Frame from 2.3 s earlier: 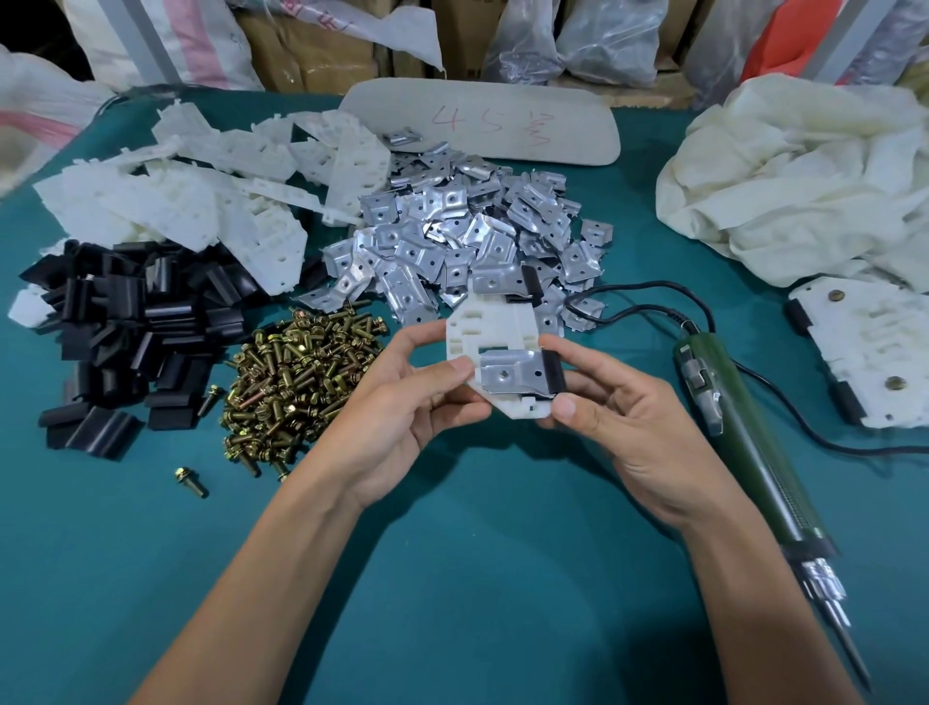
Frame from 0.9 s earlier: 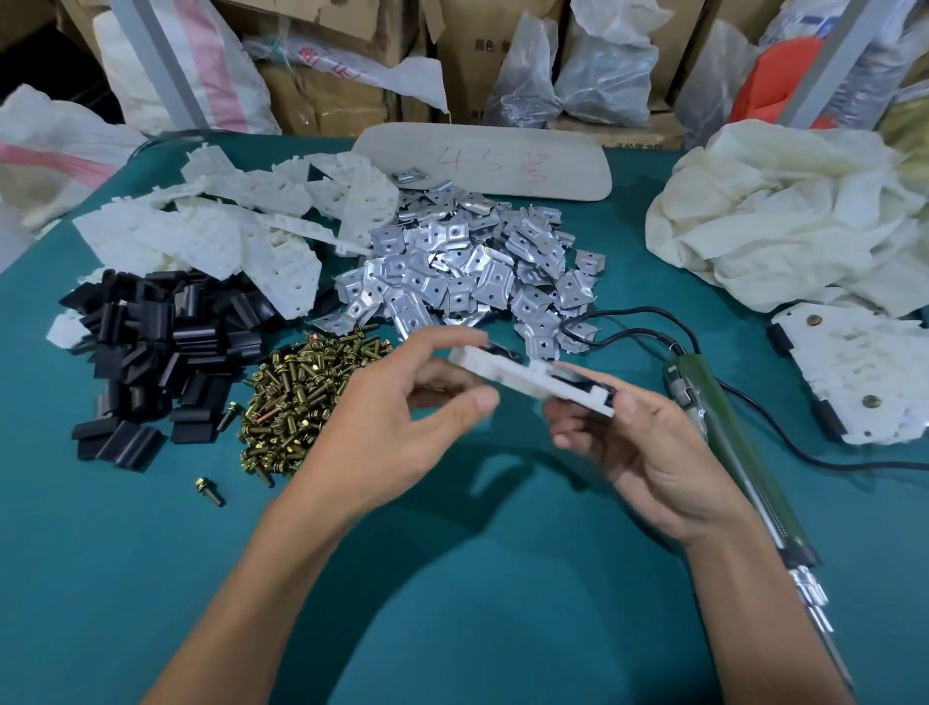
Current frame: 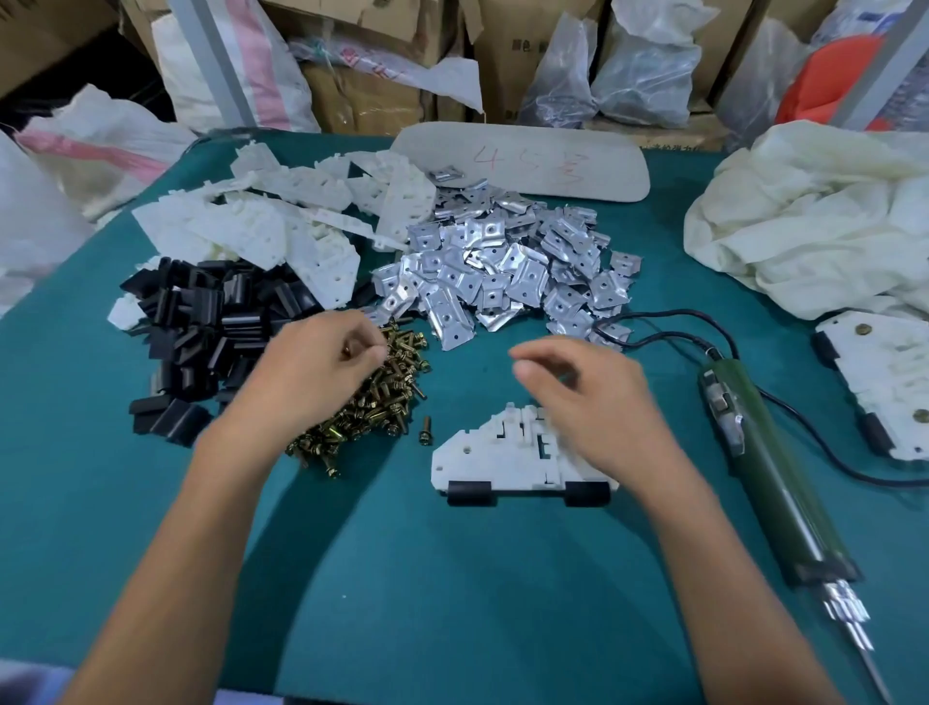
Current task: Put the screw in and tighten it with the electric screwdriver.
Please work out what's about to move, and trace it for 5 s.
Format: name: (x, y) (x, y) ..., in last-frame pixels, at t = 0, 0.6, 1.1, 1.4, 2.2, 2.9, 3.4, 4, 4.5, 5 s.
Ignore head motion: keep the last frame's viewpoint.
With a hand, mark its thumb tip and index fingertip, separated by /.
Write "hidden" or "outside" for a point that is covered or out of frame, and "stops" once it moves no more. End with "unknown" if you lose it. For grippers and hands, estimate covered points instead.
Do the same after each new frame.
white plastic board with black clips and metal plates: (520, 458) (520, 458) (520, 458) (520, 458) (520, 458) (520, 458) (520, 458) (577, 461) (572, 459) (569, 457)
green electric screwdriver: (777, 480) (777, 480) (777, 480) (777, 480) (777, 480) (777, 480) (777, 480) (784, 473) (774, 409) (816, 260)
brass screw: hidden hidden (587, 433) (585, 452) (580, 447) (593, 447) (603, 447) stops
left hand: (388, 351)/(388, 354) (368, 353)/(366, 350) (455, 429)/(472, 423) (466, 445)/(483, 433) (472, 451)/(480, 427) (479, 450)/(478, 408) (491, 463)/(474, 383) (596, 493)/(559, 388) stops
right hand: (519, 366)/(506, 360) (424, 346)/(414, 339) (596, 414)/(582, 403) (597, 445)/(586, 430) (577, 449)/(580, 445) (571, 448)/(597, 451) (597, 438)/(630, 451) (749, 450)/(754, 474) (831, 349)/(751, 374) (713, 243)/(707, 278)

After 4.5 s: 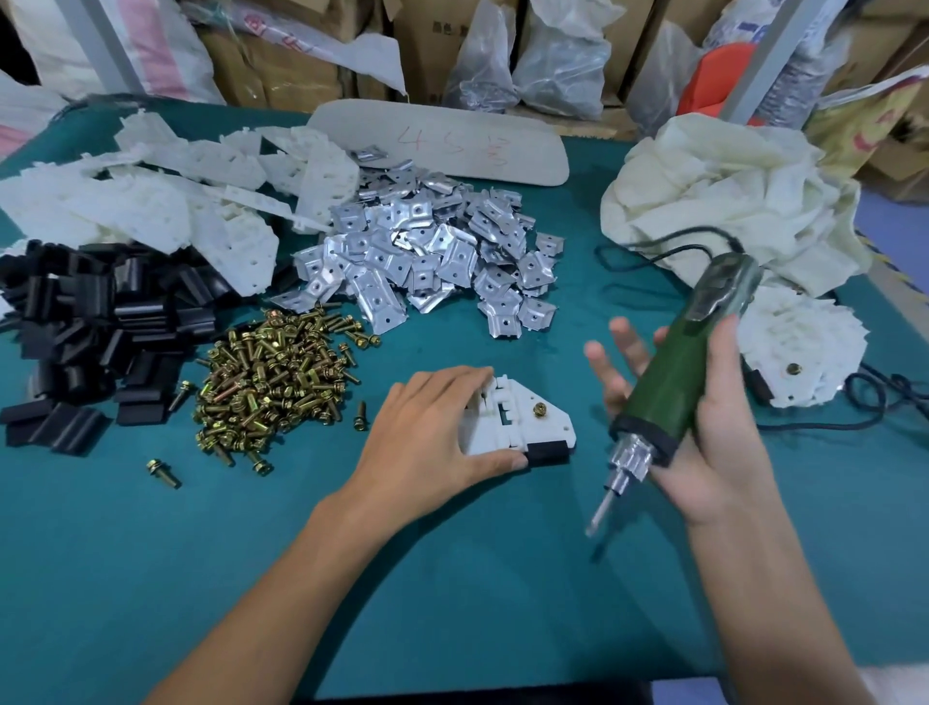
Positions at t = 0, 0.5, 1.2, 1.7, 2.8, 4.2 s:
green electric screwdriver: (679, 366) (704, 227) (656, 206) (641, 220) (683, 178) (697, 223)
left hand: (531, 455)/(489, 366) (528, 457)/(489, 368) (527, 456)/(488, 365) (526, 455)/(488, 367) (520, 453)/(496, 363) (536, 459)/(503, 387)
right hand: (723, 311)/(661, 338) (623, 214)/(620, 249) (546, 244)/(565, 281) (557, 257)/(565, 287) (586, 210)/(605, 243) (585, 236)/(602, 268)

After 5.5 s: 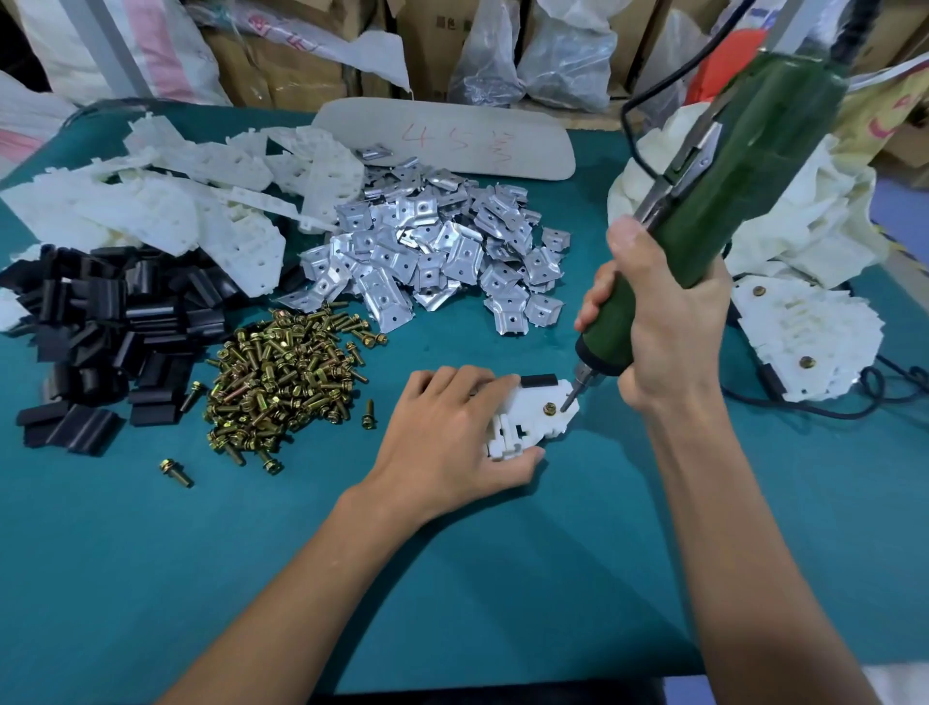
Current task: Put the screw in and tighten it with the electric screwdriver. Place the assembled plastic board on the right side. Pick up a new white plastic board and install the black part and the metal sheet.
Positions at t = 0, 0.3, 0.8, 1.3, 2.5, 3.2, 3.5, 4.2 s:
white plastic board with black clips and metal plates: (521, 420) (518, 416) (509, 401) (571, 348) (777, 311) stops
green electric screwdriver: (711, 211) (666, 353) (634, 399) (665, 428) stops
brass screw: (550, 410) (550, 410) (543, 384) hidden hidden hidden hidden hidden
white plastic board: (242, 249) (242, 249) (242, 249) (242, 249) (242, 249) (242, 249) (242, 249) (140, 180)
left hand: (541, 447)/(510, 382) (543, 447)/(511, 382) (538, 432)/(508, 373) (478, 361)/(484, 339) (474, 373)/(480, 373) (468, 359)/(472, 347) (318, 262)/(309, 241) (72, 126)/(80, 138)
right hand: (608, 222)/(621, 254) (618, 331)/(639, 340) (600, 404)/(617, 336) (611, 371)/(602, 347) (751, 344)/(806, 297) (519, 337)/(528, 322) (472, 371)/(473, 363) (472, 366)/(471, 363)

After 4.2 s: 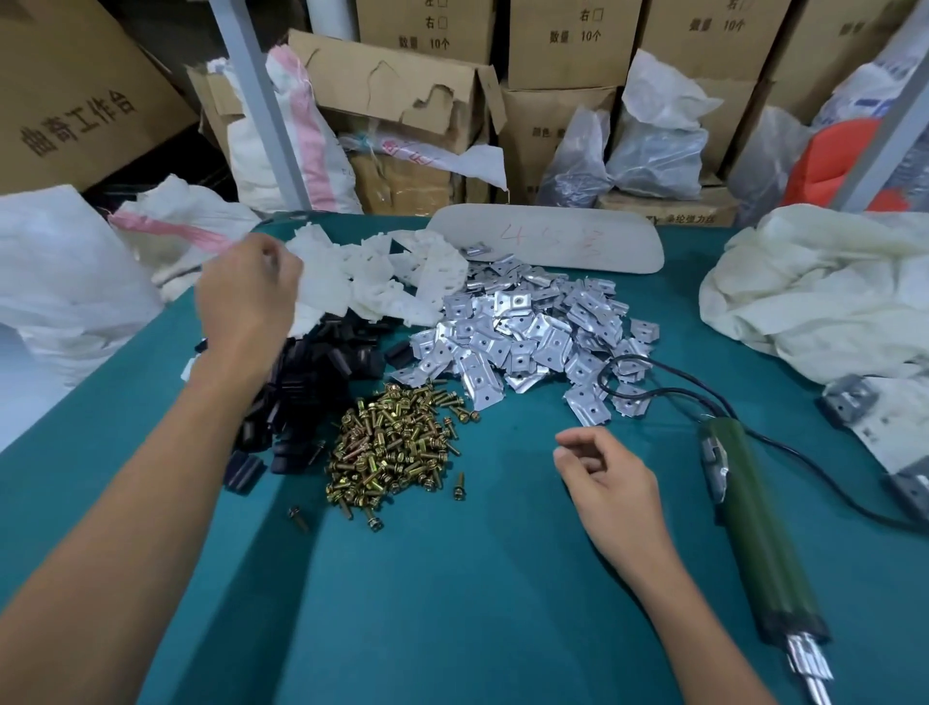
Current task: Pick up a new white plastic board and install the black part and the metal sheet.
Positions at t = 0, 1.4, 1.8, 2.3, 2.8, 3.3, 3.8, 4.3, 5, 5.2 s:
white plastic board: (311, 283) (571, 487) (548, 514) (546, 516) (546, 516) (546, 516) (546, 516) (546, 516) (560, 505) (567, 506)
black plastic clip: hidden hidden hidden (354, 365) (524, 432) (588, 435) (593, 439) (613, 442) (599, 445) (598, 455)
black plastic clip: hidden hidden hidden hidden hidden hidden (362, 364) (515, 432) (508, 427) (505, 425)
left hand: (278, 250)/(278, 256) (541, 488)/(516, 523) (374, 381)/(384, 356) (359, 380)/(346, 352) (542, 460)/(520, 419) (333, 385)/(349, 372) (353, 365)/(352, 352) (502, 408)/(506, 392) (573, 462)/(540, 443) (570, 460)/(545, 447)
right hand: (558, 450)/(557, 447) (592, 431)/(618, 406) (570, 448)/(582, 415) (570, 450)/(569, 434) (552, 449)/(549, 433) (598, 440)/(592, 422) (605, 441)/(596, 424) (629, 446)/(612, 422) (610, 464)/(584, 420) (603, 454)/(578, 428)

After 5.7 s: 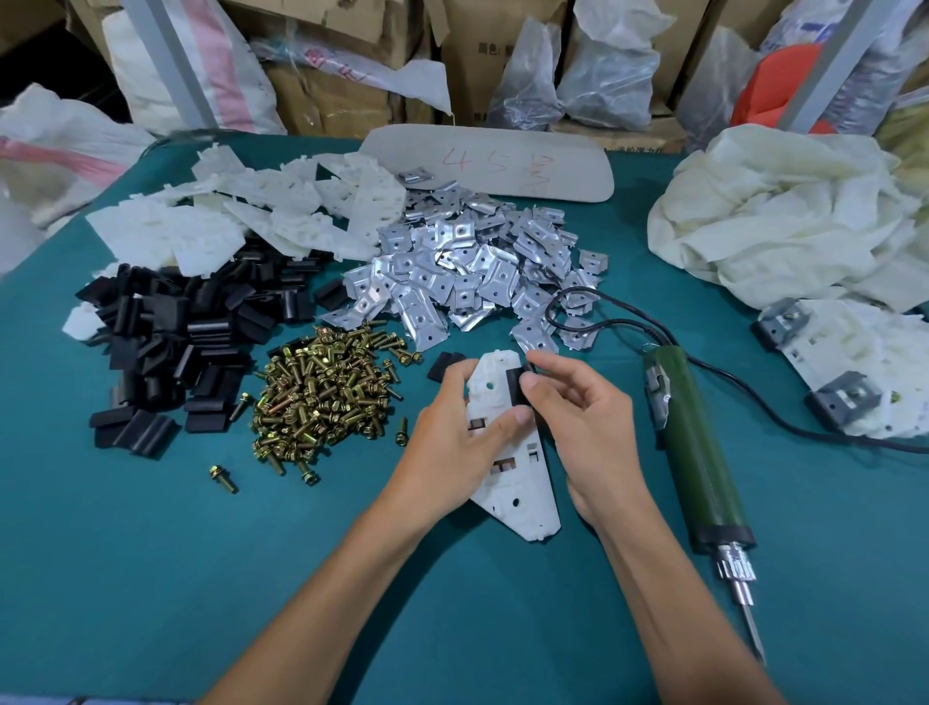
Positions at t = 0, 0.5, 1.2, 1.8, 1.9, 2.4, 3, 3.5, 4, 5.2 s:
white plastic board: (511, 448) (507, 449) (519, 445) (512, 451) (512, 451) (514, 437) (511, 426) (458, 353) (462, 363) (514, 417)
black plastic clip: (520, 387) (511, 382) (534, 381) (530, 390) (530, 389) (528, 388) (540, 374) (463, 295) (469, 304) (535, 358)
black plastic clip: (444, 366) (444, 366) (461, 381) (495, 372) (512, 372) (558, 367) (587, 362) (531, 394) (515, 395) (549, 473)
left hand: (526, 404)/(503, 371) (495, 370)/(498, 369) (488, 368)/(479, 339) (494, 386)/(486, 329) (516, 393)/(512, 332) (544, 438)/(481, 393) (541, 434)/(507, 388) (468, 347)/(435, 326) (476, 358)/(437, 337) (530, 411)/(498, 381)
right hand: (524, 380)/(528, 355) (522, 382)/(520, 349) (538, 374)/(542, 357) (540, 365)/(535, 356) (521, 373)/(527, 357) (563, 366)/(562, 347) (588, 359)/(581, 337) (536, 384)/(518, 364) (519, 385)/(510, 377) (543, 367)/(542, 339)

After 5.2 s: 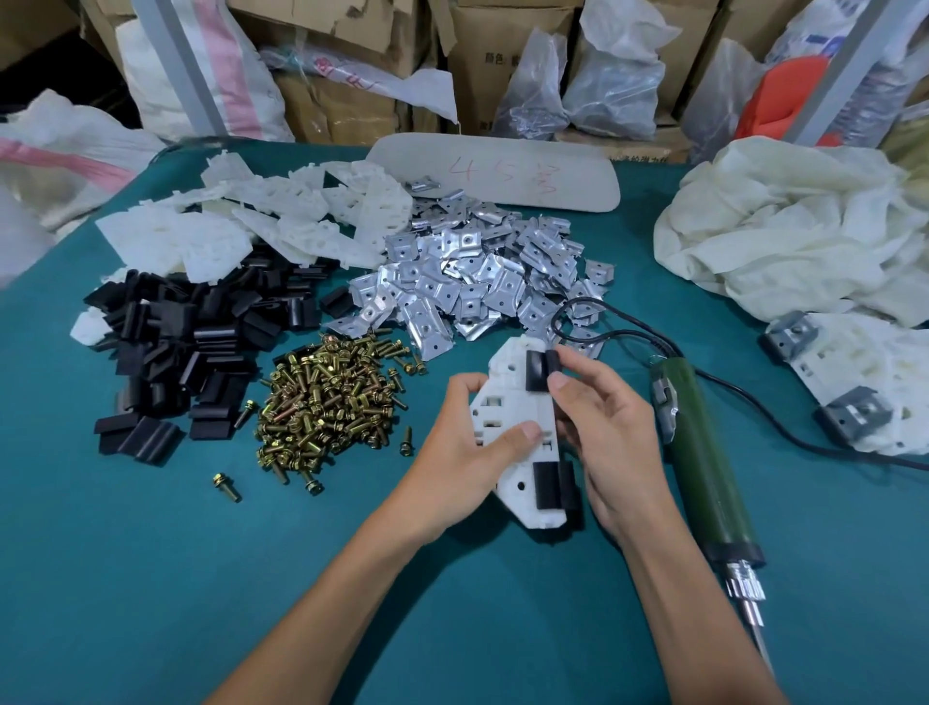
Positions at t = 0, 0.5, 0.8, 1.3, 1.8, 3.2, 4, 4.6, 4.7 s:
white plastic board: (520, 429) (516, 452) stops
black plastic clip: (541, 369) (537, 392) stops
silver metal plate: (428, 330) (431, 329) (432, 327) (451, 377) (460, 395) (449, 394) (469, 392) (477, 384) (478, 384)
left hand: (536, 423)/(504, 392) (431, 327)/(411, 301) (441, 342)/(420, 314) (436, 391)/(457, 336) (447, 417)/(488, 387) (461, 408)/(444, 377) (460, 390)/(456, 361) (474, 408)/(492, 364) (471, 413)/(498, 375)
right hand: (549, 378)/(549, 351) (540, 390)/(550, 374) stops

